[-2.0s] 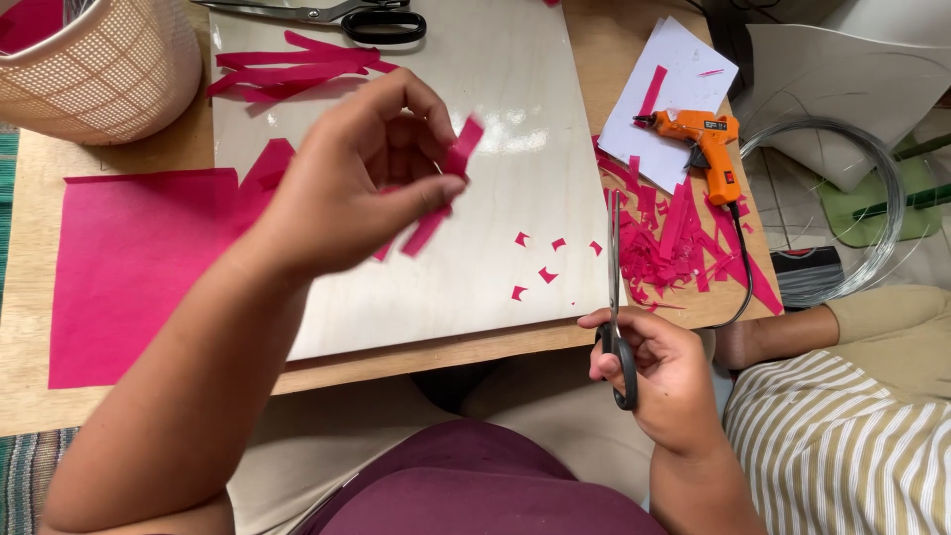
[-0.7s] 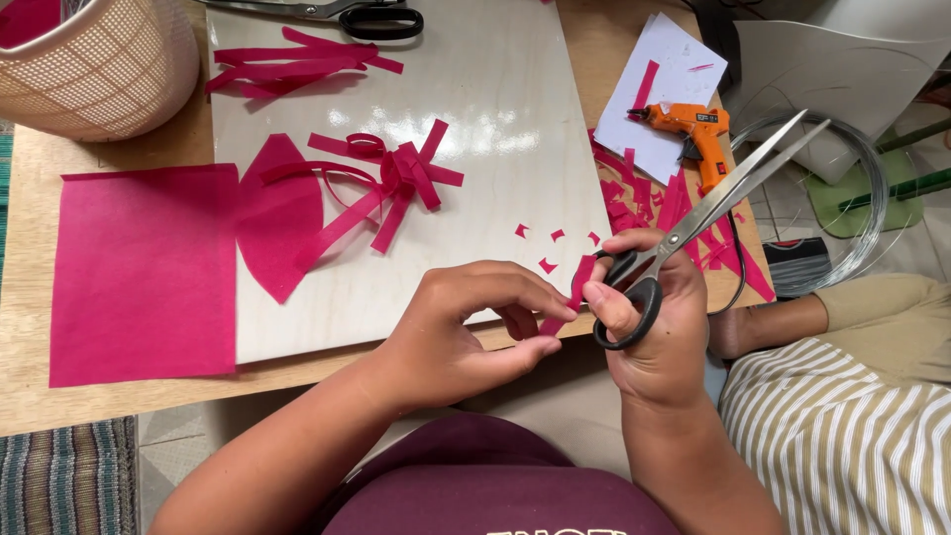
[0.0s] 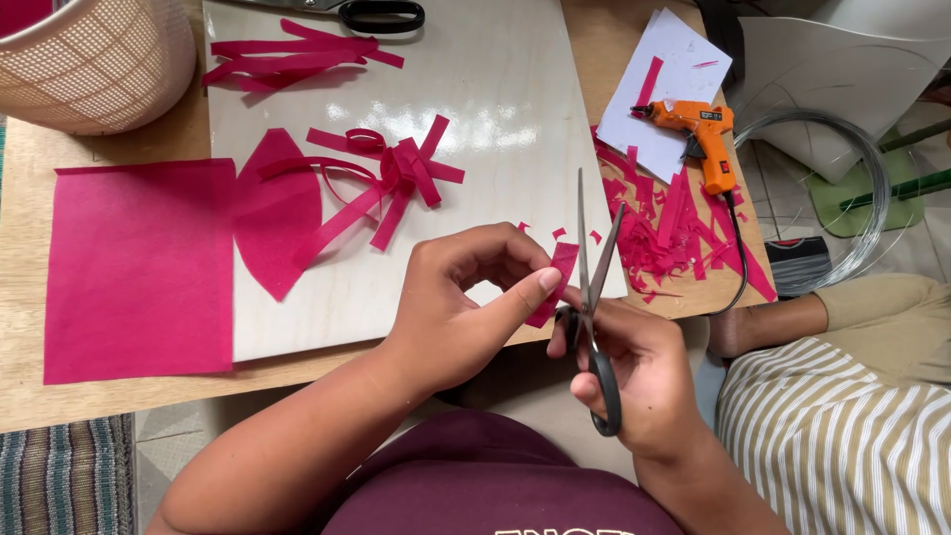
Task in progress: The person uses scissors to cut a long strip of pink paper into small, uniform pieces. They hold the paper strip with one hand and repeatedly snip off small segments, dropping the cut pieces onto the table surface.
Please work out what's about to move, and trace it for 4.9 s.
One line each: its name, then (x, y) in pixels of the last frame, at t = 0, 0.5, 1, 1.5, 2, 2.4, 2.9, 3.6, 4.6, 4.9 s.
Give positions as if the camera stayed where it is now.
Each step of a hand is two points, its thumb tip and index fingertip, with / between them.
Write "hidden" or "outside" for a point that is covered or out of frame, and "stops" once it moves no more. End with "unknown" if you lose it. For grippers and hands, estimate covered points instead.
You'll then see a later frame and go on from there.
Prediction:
black-handled scissors with slim blades: (585, 311) (584, 316) (582, 317) (578, 324) (575, 330) (577, 321) (584, 301) (635, 283) (637, 289) (637, 290)
pink paper strip: (551, 287) (562, 305) (559, 304) (522, 298) (505, 273) (510, 242) (527, 222) (278, 48) hidden hidden
pink paper strip: hidden hidden hidden hidden hidden hidden hidden hidden (374, 151) (391, 141)
left hand: (556, 273)/(548, 289) (567, 292)/(561, 310) (563, 292)/(557, 311) (545, 290)/(540, 301) (541, 278)/(536, 278) (552, 258)/(543, 245) (566, 233)/(556, 221) (303, 50)/(309, 42) (355, 146)/(366, 150) (363, 132)/(369, 127)
right hand: (577, 382)/(551, 294) (582, 398)/(554, 351) (574, 399)/(546, 335) (571, 419)/(553, 353) (568, 428)/(552, 361) (570, 407)/(558, 352) (570, 368)/(566, 335) (659, 318)/(591, 301) (647, 329)/(605, 336) (644, 332)/(604, 332)

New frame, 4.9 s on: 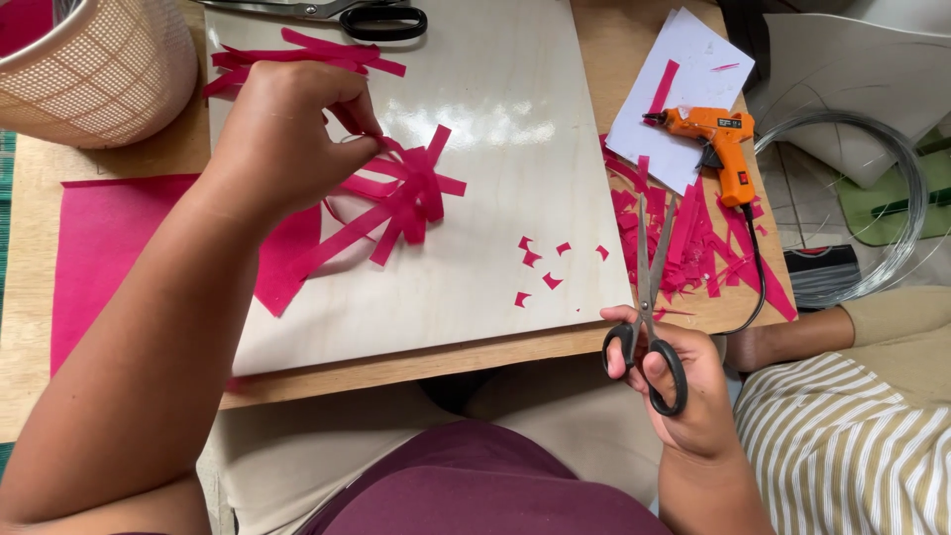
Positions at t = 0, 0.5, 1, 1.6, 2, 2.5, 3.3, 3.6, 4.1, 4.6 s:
black-handled scissors with slim blades: (645, 309) (638, 300) (638, 304) (602, 327) (571, 337) (566, 322) (570, 322) (570, 324) stops
pink paper strip: (392, 152) (398, 131) (382, 214) (523, 322) (535, 341) (533, 336) (535, 338) (535, 340) (527, 340) (514, 316)
left hand: (363, 142)/(369, 138) (414, 122)/(435, 109) (421, 214)/(357, 211) (541, 313)/(544, 285) (551, 332)/(556, 298) (550, 332)/(552, 295) (547, 334)/(556, 299) (548, 338)/(557, 301) (545, 336)/(555, 301) (510, 316)/(543, 301)
right hand: (650, 356)/(610, 350) (627, 357)/(621, 372) (623, 359)/(598, 322) (581, 380)/(566, 324) (575, 405)/(539, 368) (569, 388)/(546, 383) (572, 389)/(544, 371) (572, 394)/(543, 374) (567, 395)/(543, 351) (568, 415)/(548, 364)

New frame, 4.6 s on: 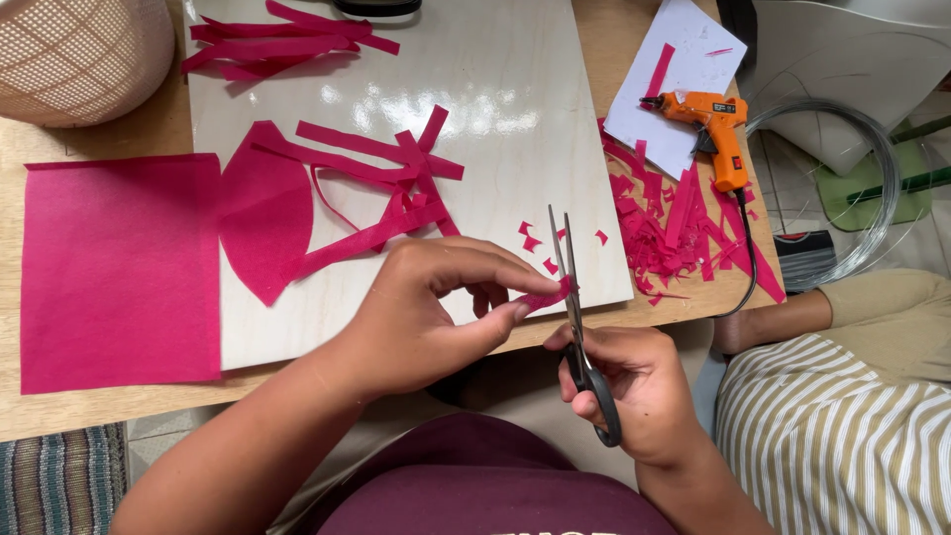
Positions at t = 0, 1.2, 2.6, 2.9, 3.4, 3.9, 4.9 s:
black-handled scissors with slim blades: (574, 320) (584, 317) (602, 304) (593, 299) (585, 301) (592, 299) (633, 307)
pink paper strip: (523, 305) (511, 288) (291, 39) (275, 42) hidden hidden hidden
pink paper strip: (435, 205) (435, 205) (435, 205) (435, 205) (438, 212) (456, 174) hidden
left hand: (518, 305)/(553, 290) (498, 278)/(558, 282) (286, 45)/(328, 31) (280, 36)/outside (410, 152)/(398, 148) (442, 139)/(433, 129) (459, 201)/(462, 154)
right hand: (576, 404)/(550, 353) (600, 404)/(557, 361) (596, 353)/(578, 329) (582, 348)/(569, 321) (573, 348)/(561, 319) (578, 346)/(568, 320) (619, 362)/(598, 315)

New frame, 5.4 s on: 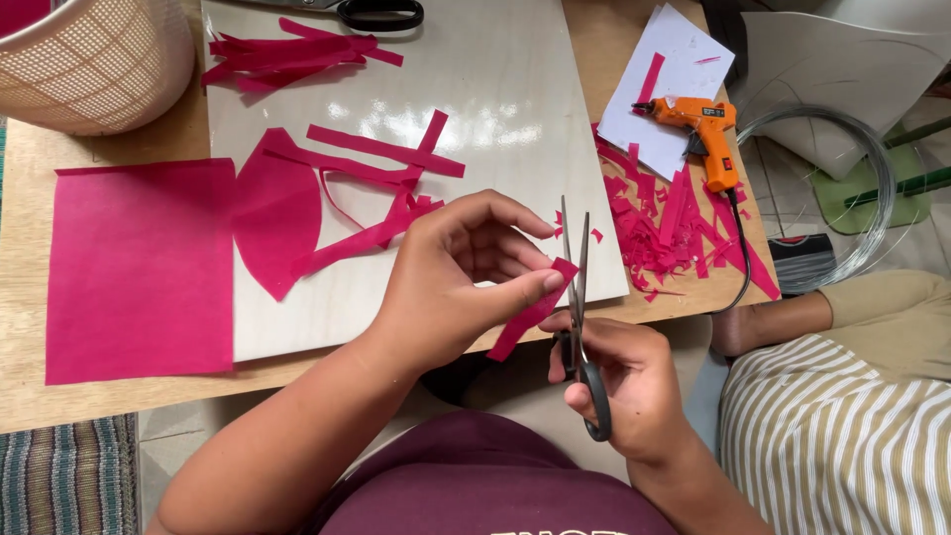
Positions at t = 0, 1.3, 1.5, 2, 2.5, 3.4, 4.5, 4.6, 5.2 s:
black-handled scissors with slim blades: (575, 320) (576, 321) (574, 320) (571, 323) (567, 327) (592, 306) (607, 296) (603, 295) (615, 300)
pink paper strip: (533, 309) (535, 319) (534, 319) (524, 303) (511, 274) (502, 219) hidden hidden hidden
left hand: (562, 278)/(548, 242) (564, 290)/(541, 263) (562, 292)/(539, 262) (557, 289)/(538, 244) (551, 275)/(494, 244) (535, 225)/(495, 191) (369, 97)/(381, 77) (398, 145)/(407, 123) (403, 151)/(413, 164)
right hand: (570, 392)/(543, 334) (573, 390)/(546, 356) (570, 390)/(545, 360) (562, 397)/(545, 349) (568, 411)/(551, 364) (581, 354)/(570, 329) (595, 337)/(585, 318) (590, 335)/(582, 330) (600, 342)/(591, 324)

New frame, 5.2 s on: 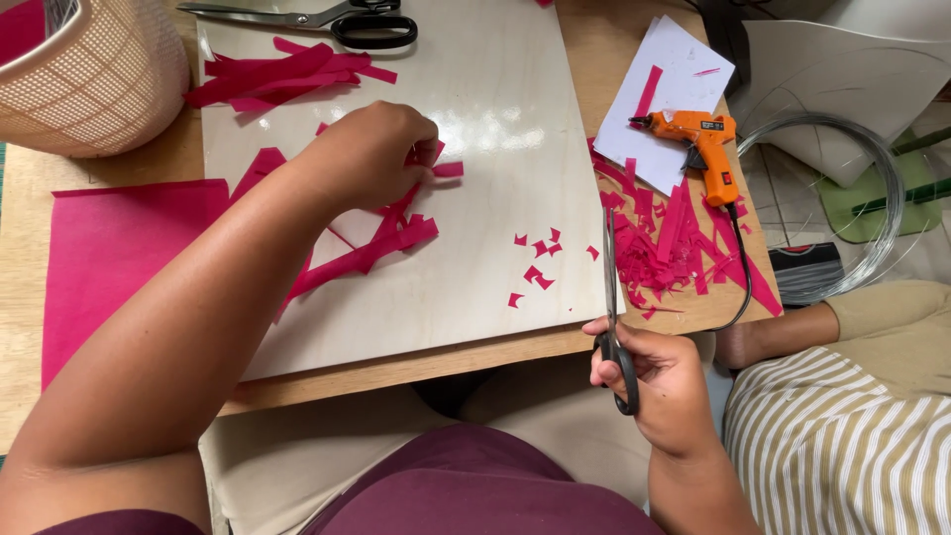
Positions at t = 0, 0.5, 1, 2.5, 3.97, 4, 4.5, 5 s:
black-handled scissors with slim blades: (612, 315) (615, 318) (604, 337) (581, 340) (585, 310) stops
pink paper strip: (394, 160) (511, 212) (563, 351) (501, 323) (415, 162) (396, 150) (287, 54) hidden
left hand: (400, 166)/(409, 178) (525, 201)/(536, 189) (580, 327)/(587, 296) (514, 304)/(550, 308) (430, 164)/(436, 156) (413, 150)/(418, 141) (282, 53)/(299, 38) (346, 72)/(340, 53)
right hand: (597, 358)/(589, 339) (605, 384)/(579, 329) (604, 423)/(554, 342) (578, 439)/(556, 376) (579, 347)/(567, 350) (580, 347)/(568, 350) (583, 350)/(567, 343) (577, 349)/(571, 360)

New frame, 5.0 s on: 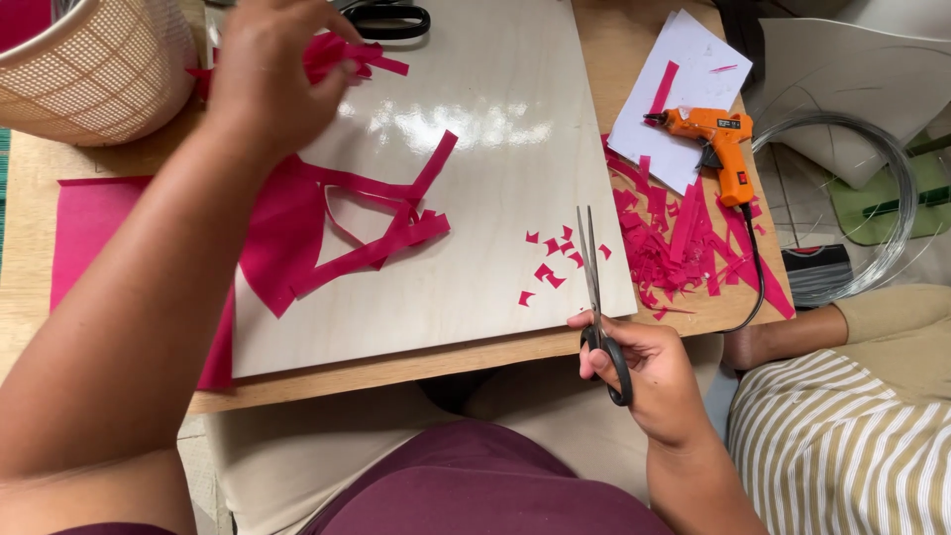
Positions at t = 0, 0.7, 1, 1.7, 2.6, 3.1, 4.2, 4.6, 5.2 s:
black-handled scissors with slim blades: (597, 312) (609, 320) (619, 319) (598, 328) (596, 327) (591, 334) (614, 318) stops
pink paper strip: (416, 189) (438, 159) (460, 91) (550, 347) (548, 319) (535, 291) (307, 51) (274, 37) (273, 61)
left hand: (357, 64)/(353, 44) (453, 133)/(456, 134) (486, 53)/(485, 32) (570, 299)/(584, 287) (554, 305)/(582, 300) (549, 278)/(550, 269) (322, 53)/(347, 33) (273, 29)/(301, 21) (402, 158)/(415, 162)
right hand: (588, 351)/(581, 361) (599, 360)/(584, 345) (609, 363)/(598, 365) (598, 391)/(564, 339) (592, 399)/(567, 351) (590, 412)/(570, 365) (603, 362)/(590, 335) stops

